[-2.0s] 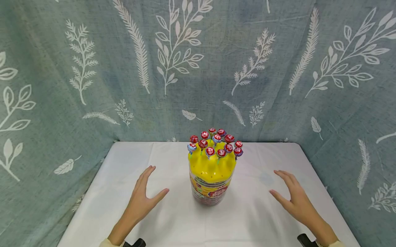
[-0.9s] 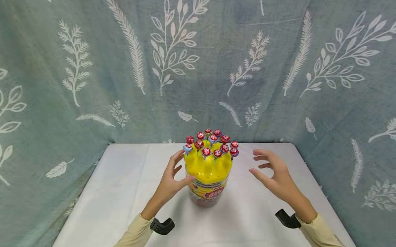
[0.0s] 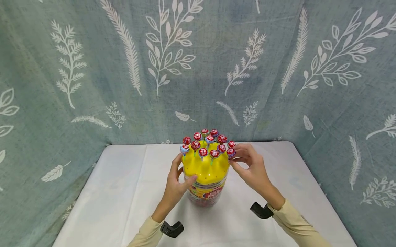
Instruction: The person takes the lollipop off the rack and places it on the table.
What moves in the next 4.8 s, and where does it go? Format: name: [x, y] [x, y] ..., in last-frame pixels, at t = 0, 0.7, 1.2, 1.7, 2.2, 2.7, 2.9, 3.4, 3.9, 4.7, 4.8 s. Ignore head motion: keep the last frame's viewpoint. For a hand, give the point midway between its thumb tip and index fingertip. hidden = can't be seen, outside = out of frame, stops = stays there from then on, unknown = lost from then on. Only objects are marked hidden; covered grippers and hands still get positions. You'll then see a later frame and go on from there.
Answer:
purple-wrapped lollipop: [231, 153] [241, 140] [239, 141] hidden hidden hidden hidden hidden hidden hidden hidden
right hand: [224, 155] [233, 144] [232, 142] [226, 146] [222, 150] [222, 157] [221, 160] [221, 159] [228, 150] [228, 146] [227, 147]

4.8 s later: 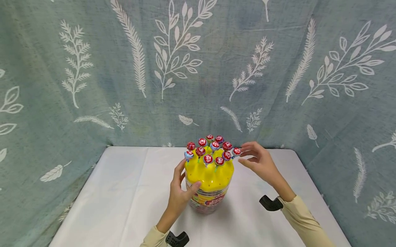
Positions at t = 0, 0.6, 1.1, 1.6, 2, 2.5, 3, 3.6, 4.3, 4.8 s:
blue-wrapped lollipop: [236, 152] [235, 153] [236, 151] [240, 142] [243, 142] [244, 145] [244, 149] [242, 156] [238, 164] [236, 166]
right hand: [232, 153] [227, 156] [228, 154] [233, 146] [236, 146] [237, 148] [236, 152] [235, 158] [233, 166] [233, 167]

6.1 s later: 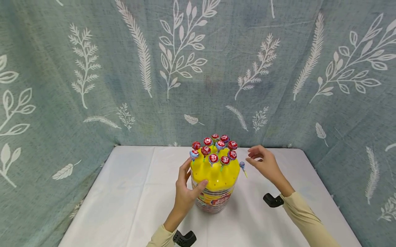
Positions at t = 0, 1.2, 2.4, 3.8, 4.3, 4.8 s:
purple-wrapped lollipop: [232, 155] [232, 155] [232, 155] [246, 145] [251, 146] [254, 148]
right hand: [240, 155] [231, 159] [223, 157] [238, 148] [243, 148] [246, 149]

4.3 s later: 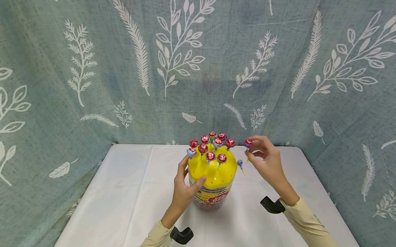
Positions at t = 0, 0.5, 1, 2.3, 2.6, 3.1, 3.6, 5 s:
purple-wrapped lollipop: [248, 144] [251, 146] [253, 148] [251, 159] [251, 162] stops
right hand: [240, 146] [243, 147] [245, 149] [245, 160] [245, 164] [246, 162] [246, 156] [238, 146]

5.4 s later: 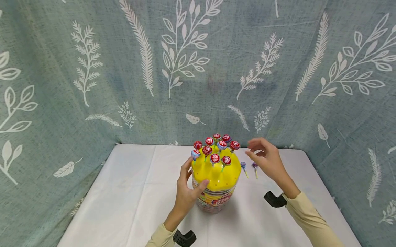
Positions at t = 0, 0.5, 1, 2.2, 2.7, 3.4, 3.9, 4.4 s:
red-wrapped lollipop: [235, 145] [235, 145] [234, 145] [254, 137] [262, 139] [269, 144] [271, 150] [271, 155]
right hand: [239, 148] [231, 148] [225, 147] [248, 140] [254, 142] [261, 146] [263, 151] [263, 157]

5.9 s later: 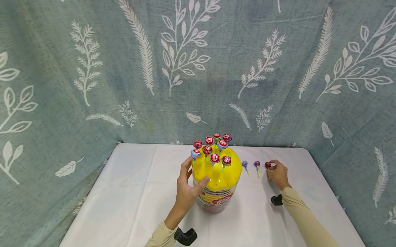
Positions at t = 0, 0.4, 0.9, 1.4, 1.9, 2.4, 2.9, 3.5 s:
right hand: [260, 166] [265, 166] [263, 160] [256, 153] [249, 150] [239, 146] [225, 141] [217, 141]

